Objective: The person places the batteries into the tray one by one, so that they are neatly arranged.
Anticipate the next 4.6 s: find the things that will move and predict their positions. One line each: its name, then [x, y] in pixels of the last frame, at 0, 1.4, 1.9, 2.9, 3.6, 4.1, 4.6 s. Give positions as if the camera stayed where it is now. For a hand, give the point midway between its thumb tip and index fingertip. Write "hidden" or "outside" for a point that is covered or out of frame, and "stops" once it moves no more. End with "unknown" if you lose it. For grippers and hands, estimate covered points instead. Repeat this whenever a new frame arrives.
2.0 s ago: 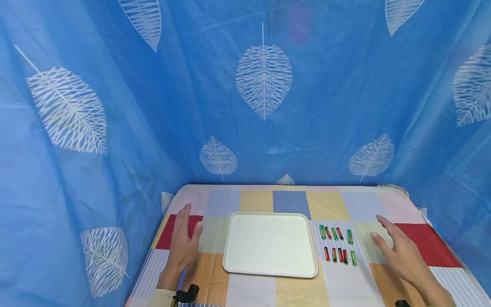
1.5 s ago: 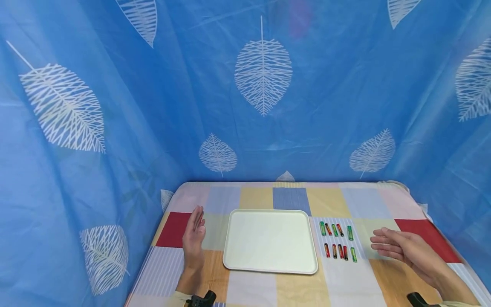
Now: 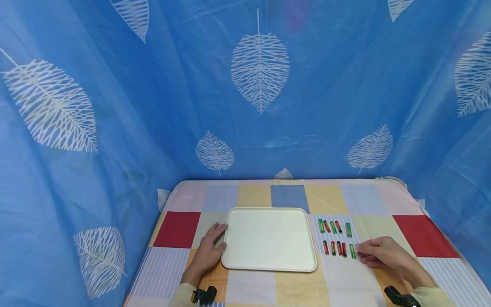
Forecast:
green battery: [353, 252] [358, 255] [358, 245] [317, 228] [276, 223] [257, 227] [243, 231]
right hand: [359, 251] [359, 254] [361, 243] [318, 227] [278, 222] [258, 225] [244, 230]

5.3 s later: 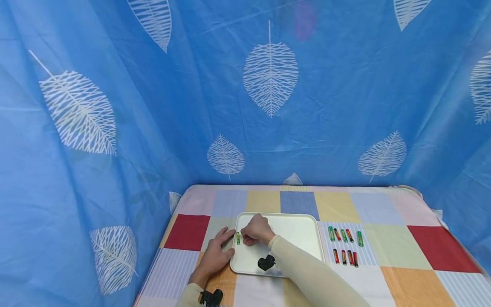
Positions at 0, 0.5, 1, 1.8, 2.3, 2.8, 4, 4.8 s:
right hand: [244, 237] [242, 237] [245, 239] [265, 235] [285, 233] [308, 234] [363, 252] [359, 259]

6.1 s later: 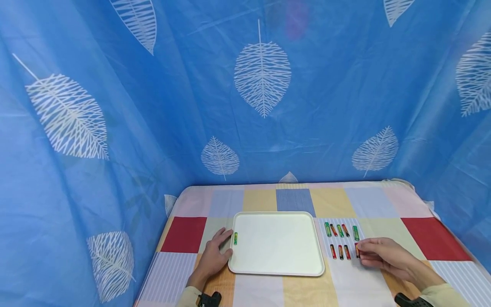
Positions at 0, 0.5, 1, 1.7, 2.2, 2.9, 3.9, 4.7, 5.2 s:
red and black battery: [357, 251] [344, 245] [323, 240] [297, 236] [283, 237] [264, 237] [243, 238] [237, 239] [237, 239]
right hand: [359, 248] [345, 242] [323, 239] [297, 234] [283, 236] [264, 236] [242, 238] stops

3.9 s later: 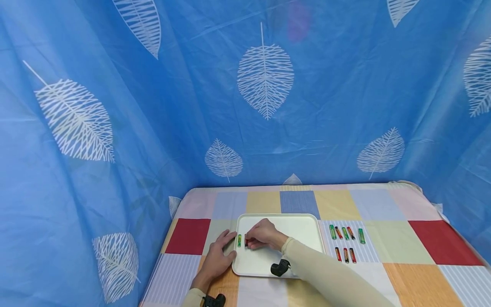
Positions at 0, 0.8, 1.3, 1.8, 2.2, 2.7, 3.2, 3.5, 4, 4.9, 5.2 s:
right hand: [246, 241] [244, 240] [244, 240] [247, 239] [254, 237] [269, 237] [295, 235] [313, 238] [347, 241] [359, 254] [355, 254]

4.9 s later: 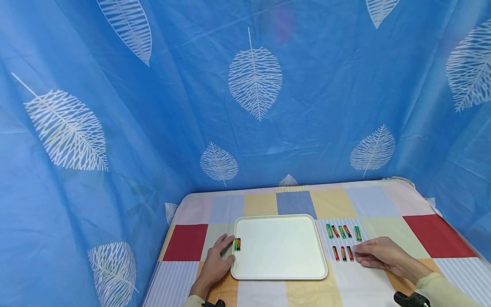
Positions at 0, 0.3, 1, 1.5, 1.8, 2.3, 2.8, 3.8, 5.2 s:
red and black battery: [351, 253] [351, 253] [350, 257] [352, 257] [347, 247] [339, 241] [326, 237] [297, 235] [255, 238]
right hand: [356, 252] [352, 251] [353, 256] [352, 253] [348, 245] [339, 236] [329, 236] [298, 232] [256, 239]

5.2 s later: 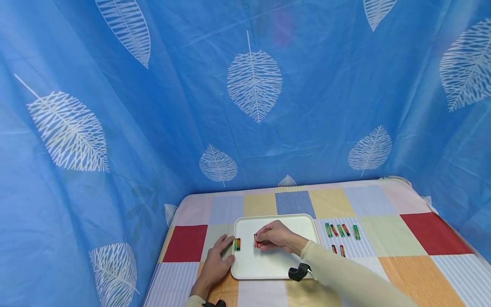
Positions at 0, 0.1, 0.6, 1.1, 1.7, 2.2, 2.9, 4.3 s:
red and black battery: [255, 240] [253, 241] [249, 242] [245, 245] stops
right hand: [257, 241] [255, 241] [249, 243] [246, 245] [245, 242] [248, 240] [267, 238] [343, 237]

